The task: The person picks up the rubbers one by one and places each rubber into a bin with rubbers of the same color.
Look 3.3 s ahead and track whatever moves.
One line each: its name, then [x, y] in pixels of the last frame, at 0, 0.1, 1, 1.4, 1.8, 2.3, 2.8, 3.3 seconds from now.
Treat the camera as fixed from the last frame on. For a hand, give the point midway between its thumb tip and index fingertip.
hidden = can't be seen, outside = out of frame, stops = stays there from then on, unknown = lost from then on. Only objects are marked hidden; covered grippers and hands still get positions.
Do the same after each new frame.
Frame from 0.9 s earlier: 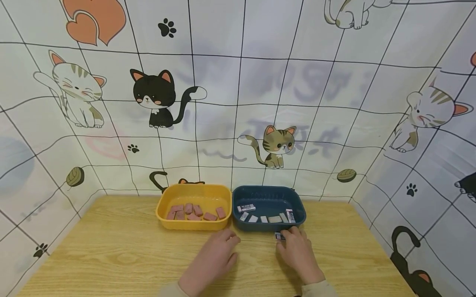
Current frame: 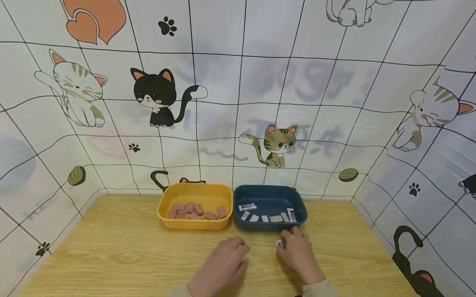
white rubber with dark printed sleeve: [282, 243] [283, 245] [279, 246] [276, 235] [275, 219] [274, 208] [270, 205] [266, 205]
left hand: [250, 259] [251, 262] [254, 266] [256, 268] [258, 264] [261, 257] stops
right hand: [284, 246] [286, 248] [280, 248] [276, 237] [275, 221] [275, 207] [273, 205] [269, 206]

